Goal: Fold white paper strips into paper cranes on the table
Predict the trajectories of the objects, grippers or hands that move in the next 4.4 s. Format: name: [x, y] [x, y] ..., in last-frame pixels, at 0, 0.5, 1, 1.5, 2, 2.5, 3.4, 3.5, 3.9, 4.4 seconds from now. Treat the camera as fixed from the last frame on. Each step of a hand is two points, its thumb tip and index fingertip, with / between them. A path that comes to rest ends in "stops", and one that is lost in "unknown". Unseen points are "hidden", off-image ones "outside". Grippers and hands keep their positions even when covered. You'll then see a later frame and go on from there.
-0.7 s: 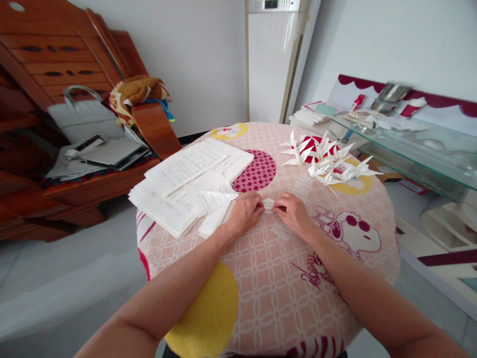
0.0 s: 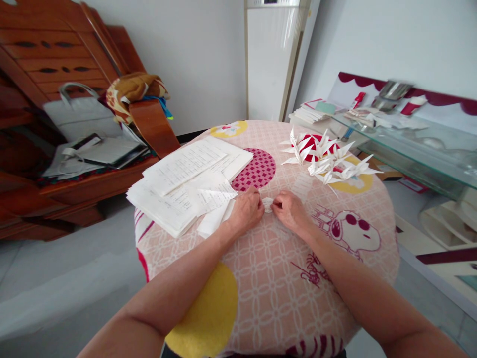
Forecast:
left hand: [259, 203]/[259, 208] [258, 204]/[259, 208] [266, 205]/[259, 208] [258, 205]/[257, 206] [252, 206]/[261, 199] [256, 199]/[257, 185] [264, 197]/[262, 182] [265, 198]/[263, 183] [268, 201]/[266, 187] [264, 207]/[268, 190]
right hand: [275, 205]/[275, 211] [274, 204]/[275, 210] [273, 204]/[274, 209] [278, 205]/[278, 209] [282, 200]/[274, 199] [274, 197]/[277, 196] [264, 206]/[267, 205] [264, 208]/[266, 207] [264, 202]/[269, 208] [272, 202]/[275, 200]

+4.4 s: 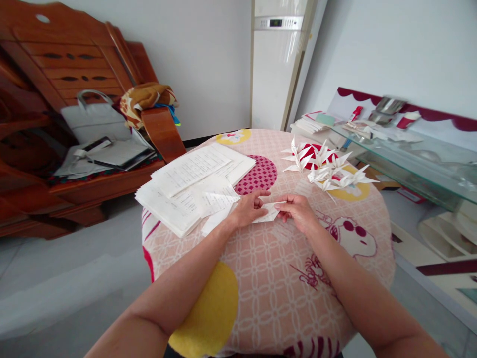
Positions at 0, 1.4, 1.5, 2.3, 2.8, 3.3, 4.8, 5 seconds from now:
left hand: [266, 211]/[269, 195] [260, 213]/[268, 216] [261, 213]/[268, 217] [266, 217]/[268, 218] [262, 215]/[263, 219] [261, 213]/[262, 217] stops
right hand: [273, 206]/[276, 205] [272, 217]/[269, 221] [272, 216]/[269, 221] [269, 217]/[267, 220] [270, 214]/[271, 221] [274, 213]/[273, 218] [271, 213]/[273, 217] [276, 213]/[274, 216]

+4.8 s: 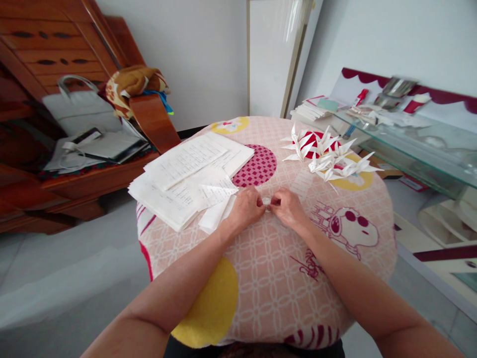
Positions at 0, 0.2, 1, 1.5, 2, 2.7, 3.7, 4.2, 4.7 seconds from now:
left hand: [258, 204]/[259, 208] [258, 204]/[259, 208] [259, 201]/[262, 198] [265, 202]/[264, 201] [264, 206]/[265, 203] [264, 200]/[272, 197] [265, 215]/[265, 216] [264, 213]/[265, 218] [261, 211]/[262, 216]
right hand: [271, 205]/[273, 209] [275, 205]/[274, 208] [279, 205]/[272, 206] [279, 205]/[271, 201] [280, 204]/[274, 203] [275, 199]/[273, 204] [271, 215]/[269, 219] [272, 214]/[269, 217] [274, 210]/[273, 216]

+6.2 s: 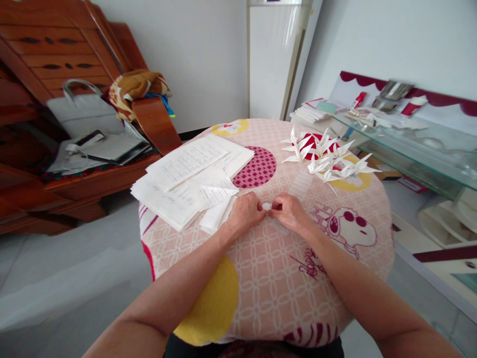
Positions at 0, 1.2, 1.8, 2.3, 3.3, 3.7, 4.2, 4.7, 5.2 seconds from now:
left hand: [260, 209]/[259, 211] [252, 213]/[261, 205] [266, 205]/[264, 207] [267, 200]/[265, 202] [267, 206]/[265, 195] [256, 208]/[259, 209] [261, 214]/[269, 214] [266, 216]/[269, 219] [265, 213]/[265, 217]
right hand: [270, 210]/[274, 214] [272, 211]/[276, 211] [271, 209]/[277, 214] [270, 200]/[277, 211] [271, 206]/[269, 205] [272, 208]/[270, 210] [275, 208]/[268, 214] [273, 217]/[272, 219] [275, 214]/[274, 219]

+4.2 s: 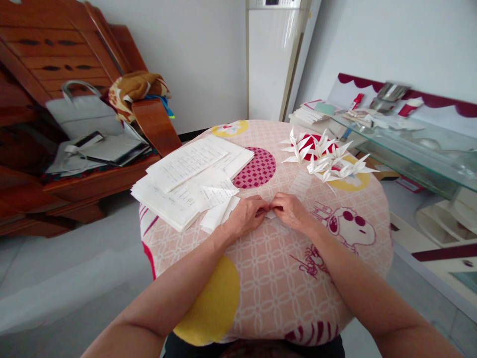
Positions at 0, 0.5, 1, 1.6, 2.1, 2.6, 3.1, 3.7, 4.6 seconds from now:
right hand: [275, 208]/[268, 214] [274, 217]/[272, 219] [275, 214]/[274, 219] [277, 212]/[276, 219] [277, 210]/[277, 215] [278, 210]/[277, 216] [276, 211]/[277, 215] [283, 211]/[279, 214] [279, 209]/[274, 202]

